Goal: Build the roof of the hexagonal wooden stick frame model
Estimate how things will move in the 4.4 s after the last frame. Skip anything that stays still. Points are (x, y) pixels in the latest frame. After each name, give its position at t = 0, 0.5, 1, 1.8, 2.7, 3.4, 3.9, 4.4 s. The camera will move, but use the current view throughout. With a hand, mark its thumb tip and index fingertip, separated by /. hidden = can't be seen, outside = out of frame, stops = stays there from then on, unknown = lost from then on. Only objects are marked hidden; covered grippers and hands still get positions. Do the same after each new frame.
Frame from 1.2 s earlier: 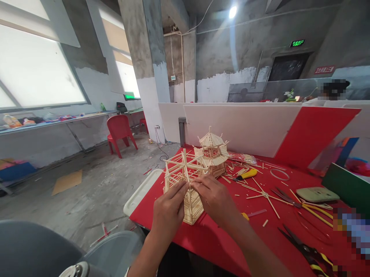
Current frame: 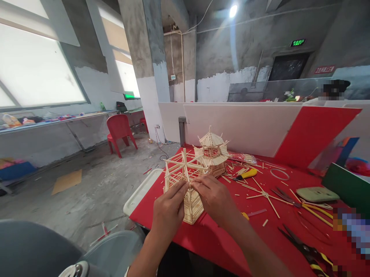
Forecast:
hexagonal wooden stick frame: (185, 183) (185, 183) (185, 183) (185, 183) (187, 188) (177, 188) (175, 186) (177, 184)
left hand: (181, 196)/(191, 185) (180, 196)/(192, 184) (180, 196)/(192, 184) (180, 196)/(191, 185) (149, 192)/(155, 185) (176, 213)/(178, 204) (176, 220)/(175, 207) (182, 224)/(182, 214)
right hand: (198, 187)/(189, 184) (198, 186)/(189, 184) (198, 187)/(189, 184) (198, 187)/(189, 184) (206, 216)/(212, 202) unknown

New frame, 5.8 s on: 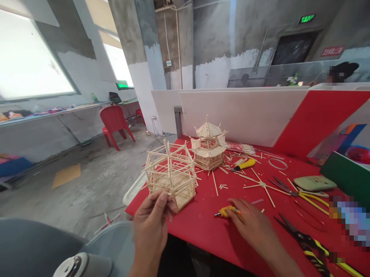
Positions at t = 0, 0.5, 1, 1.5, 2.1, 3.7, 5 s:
yellow hot glue gun: (230, 212) (230, 205) (197, 170) (195, 169) (196, 168) hidden (231, 212)
short wooden stick piece: (169, 198) (155, 184) (164, 175) (166, 174) (167, 173) stops
left hand: (169, 195)/(167, 193) (153, 183)/(153, 180) (160, 175)/(161, 174) (163, 173)/(164, 174) (163, 173)/(164, 174) (166, 173)/(168, 170) (164, 176)/(167, 172)
right hand: (231, 212)/(227, 205) (237, 217)/(233, 209) (195, 178)/(206, 174) (198, 178)/(205, 171) (200, 178)/(205, 172) unknown

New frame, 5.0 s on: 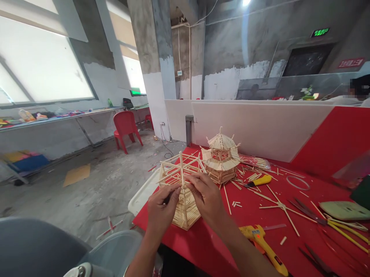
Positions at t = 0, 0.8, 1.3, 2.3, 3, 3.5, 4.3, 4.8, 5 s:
right hand: (190, 186)/(182, 176) (186, 186)/(180, 183) (190, 187)/(182, 178) (196, 193)/(179, 183) (195, 194)/(183, 180) (195, 195)/(180, 181) (195, 194)/(182, 185) (194, 194)/(182, 192) (194, 194)/(183, 192)

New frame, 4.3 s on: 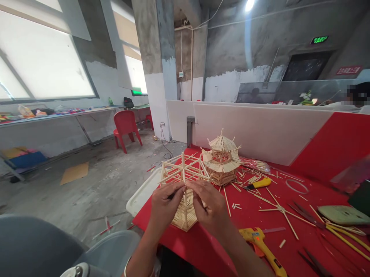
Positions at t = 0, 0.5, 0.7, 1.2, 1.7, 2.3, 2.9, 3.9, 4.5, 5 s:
left hand: (184, 188)/(190, 185) (184, 187)/(189, 186) (184, 187)/(190, 185) (184, 187)/(189, 185) (182, 188)/(188, 185) (179, 192)/(183, 187) stops
right hand: (198, 194)/(185, 185) (197, 195)/(185, 192) (197, 195)/(186, 191) (194, 192)/(186, 182) stops

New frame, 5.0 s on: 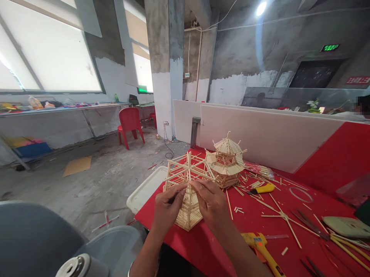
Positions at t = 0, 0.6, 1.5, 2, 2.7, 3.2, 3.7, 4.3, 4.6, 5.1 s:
left hand: (185, 191)/(189, 185) (185, 191)/(188, 185) (185, 192)/(188, 186) (177, 193)/(177, 185) (155, 203)/(158, 196) (159, 205)/(164, 198) (173, 225)/(167, 211) (199, 247)/(189, 223) (202, 249)/(193, 224) (201, 240)/(200, 231)
right hand: (199, 189)/(187, 180) (199, 189)/(188, 181) (201, 192)/(195, 176) (209, 210)/(204, 202) (199, 240)/(204, 220) (195, 248)/(198, 221) (200, 240)/(202, 215) (205, 234)/(210, 209) (206, 228)/(212, 205) (231, 238)/(223, 230)

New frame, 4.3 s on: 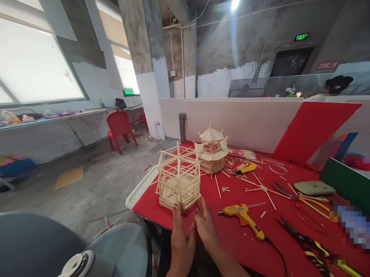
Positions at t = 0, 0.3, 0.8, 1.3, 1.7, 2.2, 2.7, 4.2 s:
black and yellow snips: (306, 243) (306, 243) (306, 243) (306, 243) (306, 243) (306, 243) (318, 252) (245, 214)
short wooden stick piece: hidden hidden hidden (226, 186) (225, 192) (232, 201) (234, 206) (215, 198)
left hand: (190, 224)/(180, 205) (193, 225)/(184, 206) (190, 216)/(189, 210) (208, 205)/(210, 202) (226, 194)/(224, 190) (234, 200)/(233, 201) (237, 207)/(233, 206) (218, 197)/(212, 193)
right hand: (197, 214)/(200, 193) (197, 209)/(201, 189) (215, 210)/(210, 205) (224, 182)/(225, 180) (227, 189)/(226, 193) (264, 222)/(260, 211) (328, 267)/(322, 251) (253, 231)/(245, 202)

